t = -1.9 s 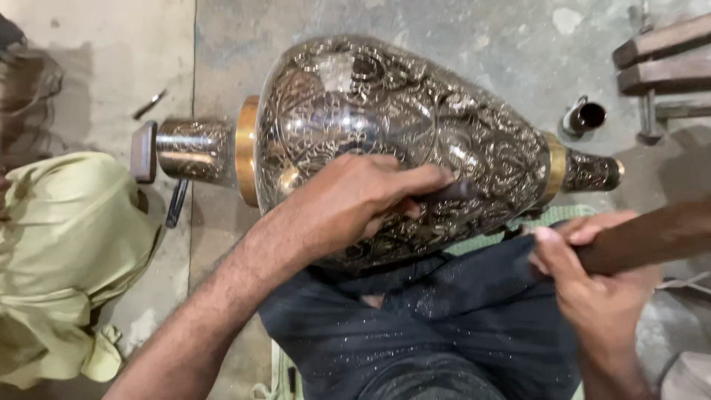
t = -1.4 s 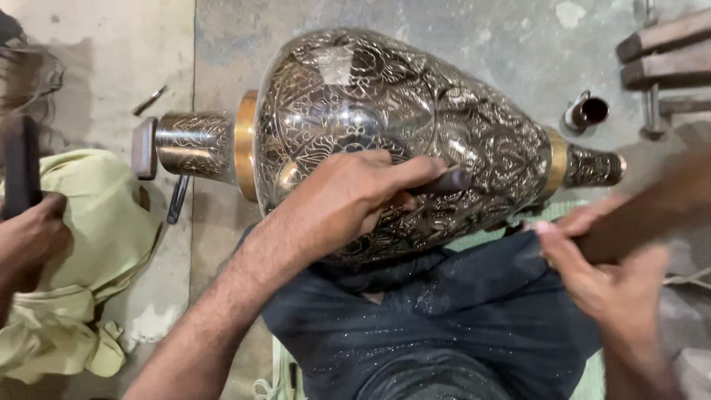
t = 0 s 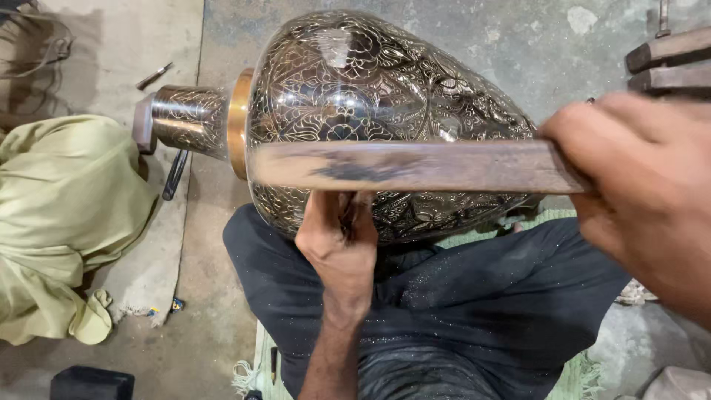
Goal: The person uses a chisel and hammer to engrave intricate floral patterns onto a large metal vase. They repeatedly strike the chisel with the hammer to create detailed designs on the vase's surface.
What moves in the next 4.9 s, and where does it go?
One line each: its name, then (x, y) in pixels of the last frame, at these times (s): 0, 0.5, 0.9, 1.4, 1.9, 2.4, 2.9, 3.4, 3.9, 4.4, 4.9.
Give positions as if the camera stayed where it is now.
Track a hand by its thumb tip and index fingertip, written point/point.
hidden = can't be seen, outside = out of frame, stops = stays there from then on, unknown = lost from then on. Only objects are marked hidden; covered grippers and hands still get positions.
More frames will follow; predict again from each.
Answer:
dark metal chisel with red band: (347, 206) (347, 229) (316, 201) (266, 156) (467, 146) (478, 155) (475, 156) (476, 159) (477, 156) (478, 161) (476, 163)
flat wooden mallet stick: (428, 167) (373, 179) (303, 226) (451, 103) (548, 173) (530, 178) (541, 164) (555, 159) (619, 156) (553, 168) (695, 157)
left hand: (359, 187)/(351, 193) (367, 189)/(358, 173) (369, 200)/(358, 190) (310, 162)/(285, 145) (456, 173)/(475, 137) (461, 167)/(477, 147) (459, 169)/(479, 141) (461, 177)/(472, 149) (454, 171)/(484, 144) (455, 175)/(480, 147) (459, 175)/(478, 149)
right hand: (566, 184)/(550, 139) (551, 191)/(537, 148) (486, 170)/(493, 142) (550, 149)/(563, 127) (559, 234)/(572, 208) (563, 232)/(573, 206) (582, 206)/(596, 194) (583, 209)/(601, 188) (592, 213)/(611, 201) (575, 209)/(590, 199) (580, 208)/(595, 203)

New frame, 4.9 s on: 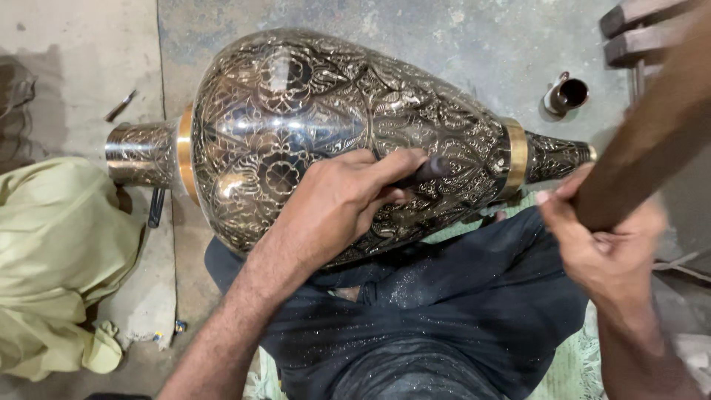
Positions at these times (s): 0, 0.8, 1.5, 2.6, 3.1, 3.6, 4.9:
large engraved metal vase: (331, 147) (331, 147) (331, 147) (331, 147) (331, 147) (331, 147) (340, 175)
dark metal chisel with red band: (420, 173) (416, 173) (412, 167) (411, 179) (403, 179) outside hidden
flat wooden mallet stick: (650, 139) (517, 150) (485, 154) (472, 171) (475, 165) (471, 299) (444, 356)
left hand: (405, 187)/(420, 159) (401, 190)/(412, 167) (399, 179)/(417, 165) (383, 187)/(411, 158) (384, 196)/(397, 169) (41, 200)/outside (87, 172)/(116, 146)
right hand: (540, 204)/(556, 197) (526, 198)/(540, 187) (518, 209)/(532, 188) (510, 208)/(524, 195) (516, 213)/(526, 195) (533, 324)/(515, 283) (619, 115)/(587, 136)

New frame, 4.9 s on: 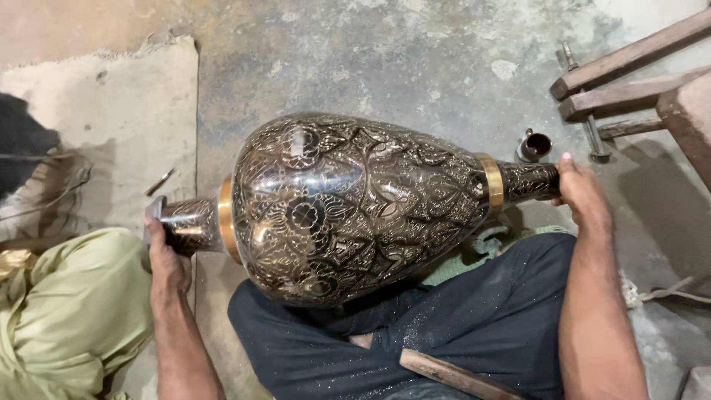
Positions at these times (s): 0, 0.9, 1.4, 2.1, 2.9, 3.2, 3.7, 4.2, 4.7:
large engraved metal vase: (350, 206) (341, 200) (342, 210) (344, 212) (343, 206) (340, 208) (329, 195) (331, 201) (307, 203)
left hand: (144, 217)/(164, 199) (121, 220)/(155, 198) (136, 216)/(159, 198) (127, 231)/(159, 208) (122, 225)/(153, 230) (127, 240)/(158, 207) (163, 231)/(189, 204) (162, 216)/(189, 193) (157, 204)/(183, 184)
right hand: (566, 151)/(548, 171) (556, 156)/(548, 172) (555, 157)/(542, 174) (551, 154)/(544, 168) (567, 145)/(538, 170) (588, 151)/(565, 148) (460, 216)/(465, 208) (458, 202)/(475, 191) (429, 265)/(439, 255)

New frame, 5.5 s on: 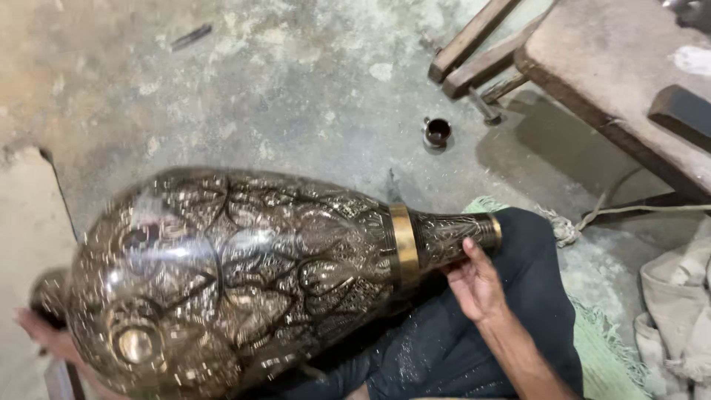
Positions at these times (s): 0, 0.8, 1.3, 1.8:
large engraved metal vase: (239, 274) (273, 282) stops
dark metal chisel with red band: hidden (82, 321) outside (197, 326)
flat wooden mallet stick: (454, 391) (454, 391) outside (489, 386)
left hand: (8, 317)/(48, 281) (31, 313)/(66, 283) (18, 384)/outside (224, 332)/(196, 299)
right hand: (469, 246)/(454, 238) (532, 249)/(503, 248) outside/(494, 385) outside/(518, 382)

